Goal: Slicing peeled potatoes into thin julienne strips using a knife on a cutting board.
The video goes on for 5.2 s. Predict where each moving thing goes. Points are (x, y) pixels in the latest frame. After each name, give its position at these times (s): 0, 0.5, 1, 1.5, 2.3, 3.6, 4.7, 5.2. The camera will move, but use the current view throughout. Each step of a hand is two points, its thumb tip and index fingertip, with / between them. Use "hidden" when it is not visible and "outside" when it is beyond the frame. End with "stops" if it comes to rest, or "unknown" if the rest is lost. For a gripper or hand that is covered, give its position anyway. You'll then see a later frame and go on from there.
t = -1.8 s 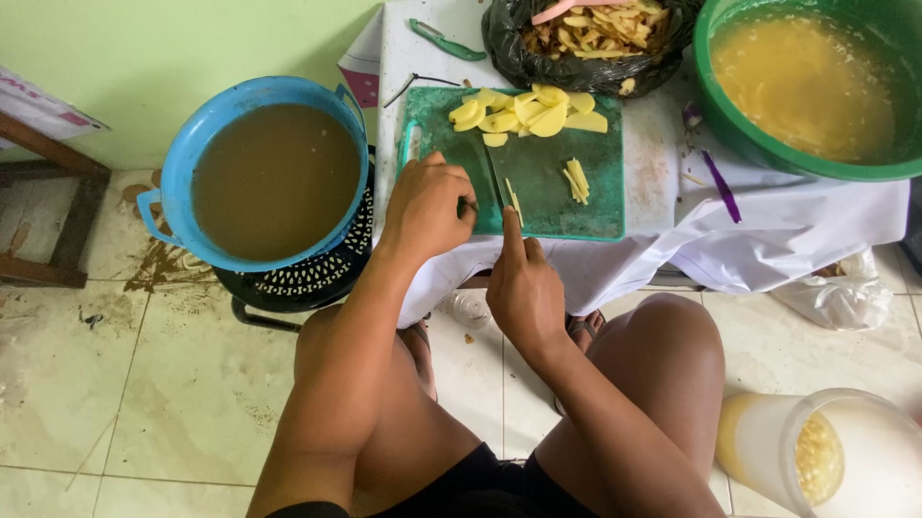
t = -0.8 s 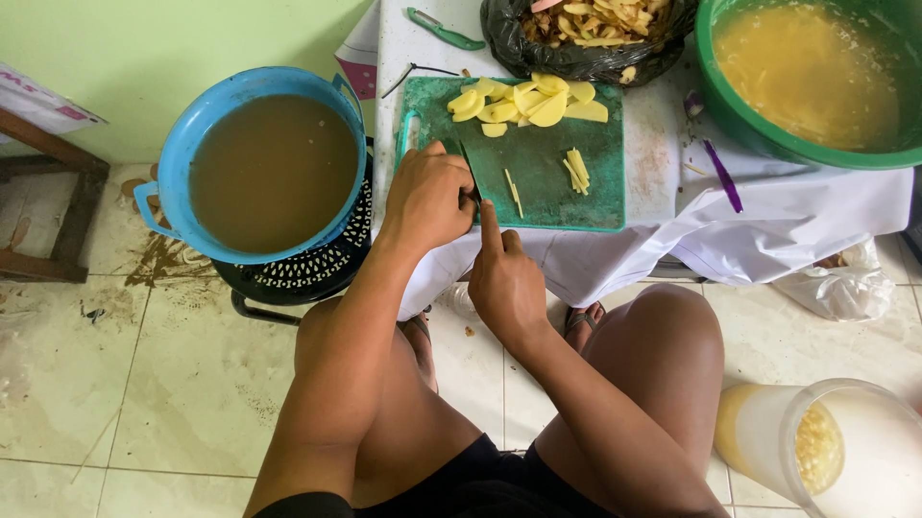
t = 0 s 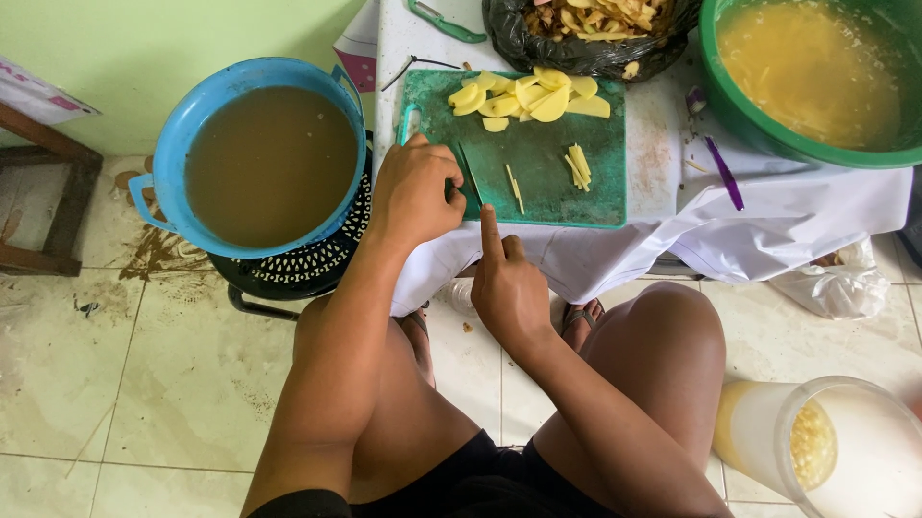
black-handled kitchen knife: (480, 196) (509, 191) (509, 191) (549, 198) (552, 214) (567, 198) (503, 205) (502, 207)
oval peeled potato slice: (464, 96) (464, 96) (464, 96) (464, 96) (464, 96) (477, 135) (483, 184) (482, 184)
left hand: (454, 193)/(458, 190) (462, 192)/(467, 191) (437, 170)/(454, 170) (515, 208)/(534, 198) (536, 191)/(556, 189) (467, 124)/(488, 126) (477, 185)/(481, 185) (475, 186)/(479, 181)
right hand: (490, 261)/(488, 210) (522, 247)/(517, 203) (528, 241)/(514, 201) (567, 240)/(550, 210) (554, 246)/(545, 210) (577, 241)/(576, 202) (524, 254)/(510, 215) (522, 261)/(506, 215)

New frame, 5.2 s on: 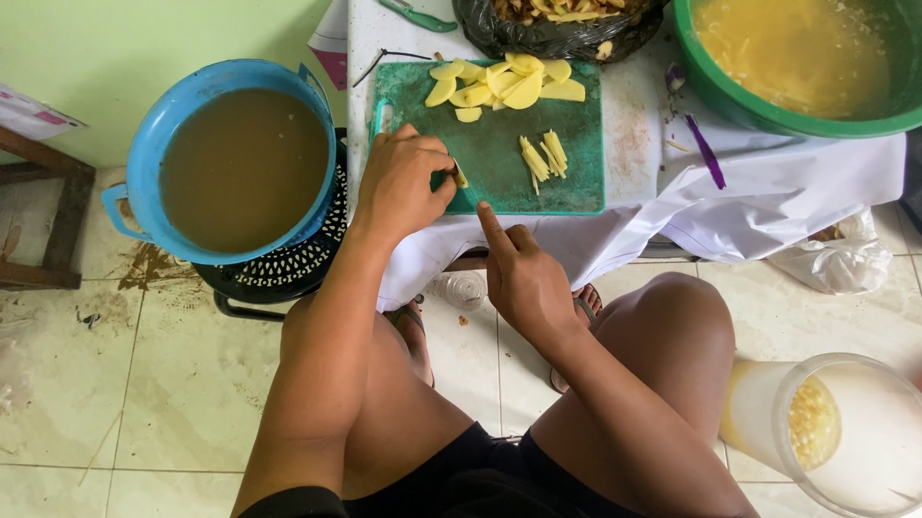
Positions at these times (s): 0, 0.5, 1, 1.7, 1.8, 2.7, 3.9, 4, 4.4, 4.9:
black-handled kitchen knife: (475, 199) (472, 193) (486, 191) (472, 196) (472, 195) (470, 196) (472, 190) (469, 197) (467, 194) (463, 179)
right hand: (499, 252)/(479, 207) (493, 247)/(475, 199) (510, 246)/(495, 203) (497, 252)/(475, 204) (495, 252)/(475, 203) (495, 251)/(473, 206) (498, 246)/(478, 202) (493, 250)/(473, 205) (491, 250)/(471, 203) (485, 232)/(469, 186)

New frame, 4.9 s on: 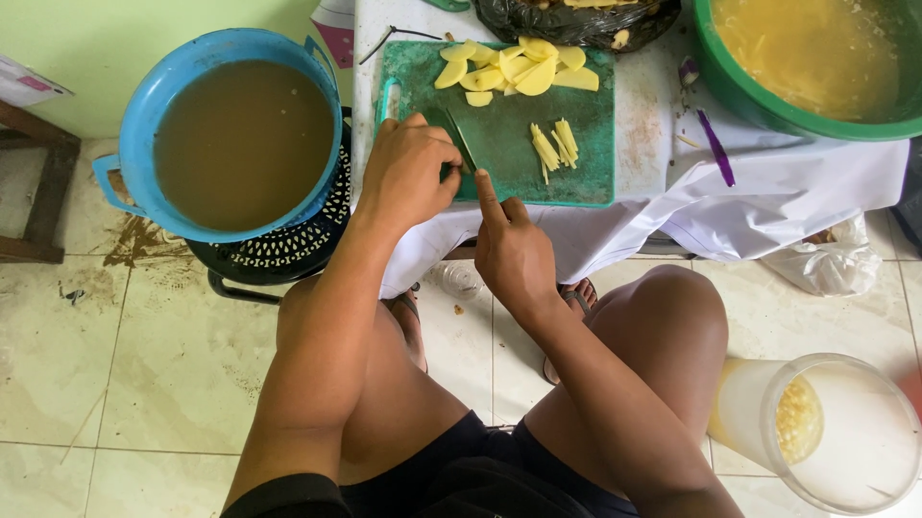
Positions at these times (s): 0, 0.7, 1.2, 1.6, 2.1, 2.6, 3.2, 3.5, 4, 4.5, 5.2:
black-handled kitchen knife: (474, 165) (477, 184) (466, 168) (487, 163) (472, 179) (473, 165) (472, 181) (470, 176) (495, 157) (496, 170) (589, 155)
bunch of julienned potato strips: (555, 145) (555, 145) (555, 145) (555, 145) (555, 145) (555, 145) (555, 145) (555, 145) (555, 145) (555, 145) (574, 138)
left hand: (453, 171)/(457, 171) (454, 171)/(455, 174) (454, 169)/(457, 172) (452, 168)/(455, 171) (452, 170)/(454, 172) (450, 169)/(456, 171) (452, 172)/(453, 173) (451, 170)/(454, 174) (451, 167)/(456, 169) (443, 157)/(454, 137) (562, 139)/(579, 127)
right hand: (493, 221)/(479, 173) (496, 242)/(479, 193) (485, 224)/(470, 173) (503, 219)/(492, 171) (490, 238)/(476, 189) (491, 219)/(477, 172) (493, 237)/(478, 190) (494, 231)/(475, 183) (512, 205)/(502, 161) (519, 219)/(503, 177) (606, 199)/(585, 164)

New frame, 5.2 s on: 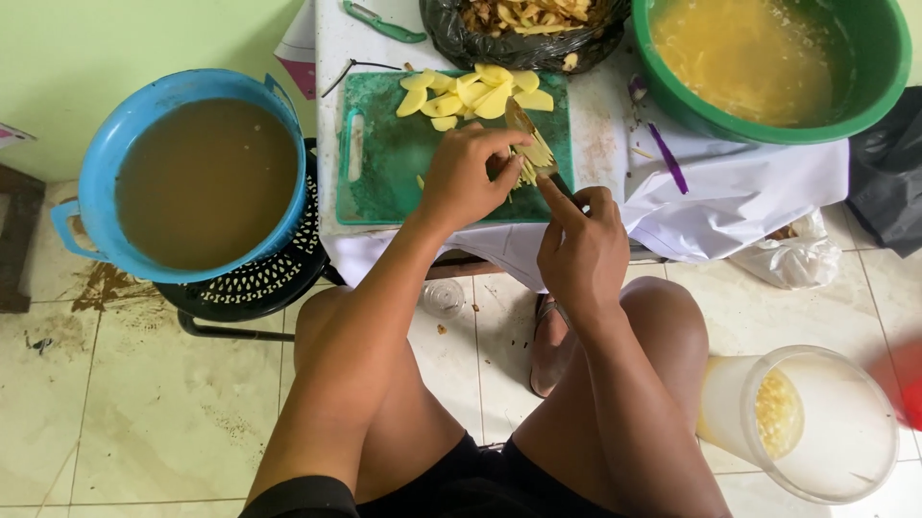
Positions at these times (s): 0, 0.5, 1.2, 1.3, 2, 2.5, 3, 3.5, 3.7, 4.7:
black-handled kitchen knife: (546, 171) (552, 177) (557, 164) (558, 164) (554, 173) (580, 164) (479, 214) (435, 207) stops
bunch of julienned potato strips: (530, 155) (536, 165) (519, 165) (520, 165) (529, 163) (524, 166) (510, 165) stops
left hand: (518, 158)/(533, 146) (519, 163)/(536, 152) (512, 146)/(520, 149) (506, 140)/(523, 137) (545, 161)/(543, 153) (524, 152)/(519, 159) (398, 187)/(402, 184) (413, 185)/(415, 181) stops
right hand: (566, 212)/(543, 180) (572, 217)/(547, 184) (575, 209)/(553, 177) (571, 210)/(552, 177) (571, 210)/(551, 182) (587, 200)/(590, 161) (498, 246)/(490, 210) (458, 263)/(445, 214) (457, 266)/(443, 213) (451, 274)/(440, 214)

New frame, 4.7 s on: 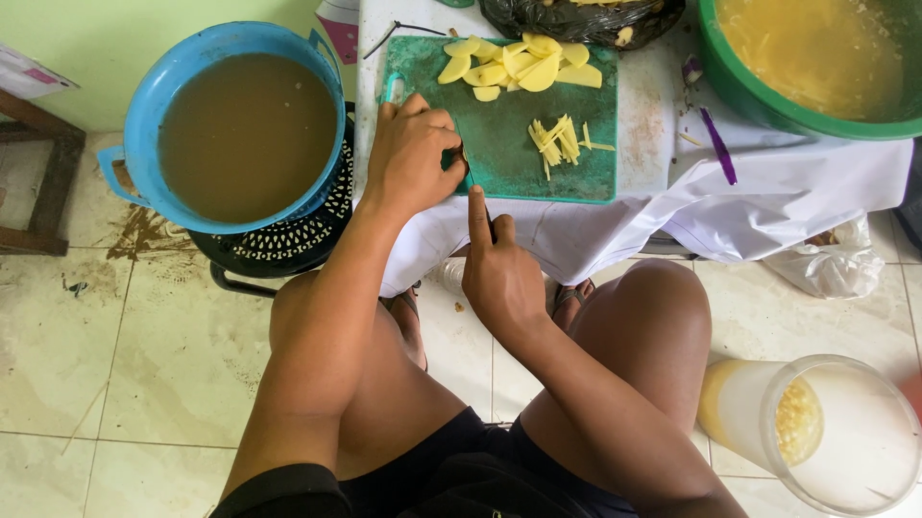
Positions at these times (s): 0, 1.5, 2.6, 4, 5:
black-handled kitchen knife: (471, 181) (471, 169) (538, 183) (556, 162) (503, 189)
oval peeled potato slice: (464, 155) (462, 155) hidden (510, 134) (510, 134)
oval peeled potato slice: (454, 69) (454, 69) (454, 69) (451, 69) (454, 145)
left hand: (457, 157)/(453, 159) (462, 155)/(460, 152) (501, 181)/(519, 158) (455, 80)/(448, 74) (442, 119)/(459, 128)
right hand: (482, 249)/(477, 187) (481, 231)/(479, 179) (544, 230)/(527, 191) (567, 203)/(574, 158) (520, 226)/(514, 184)

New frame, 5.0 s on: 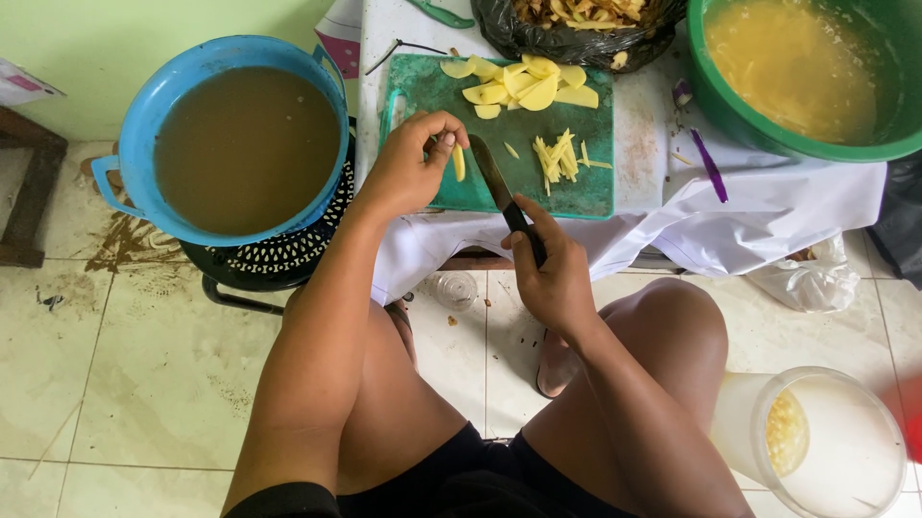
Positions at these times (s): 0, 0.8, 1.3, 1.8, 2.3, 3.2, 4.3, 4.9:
black-handled kitchen knife: (507, 204) (494, 189) (481, 189) (482, 188) (476, 174) (480, 188) (478, 187) (476, 181)
left hand: (446, 135)/(463, 144) (457, 165)/(462, 160) stops
right hand: (523, 241)/(518, 200) (509, 244)/(500, 197) (492, 254)/(485, 198) (495, 251)/(487, 197) (486, 236)/(480, 181) (490, 249)/(484, 194) (488, 248)/(484, 197) (483, 241)/(482, 190)

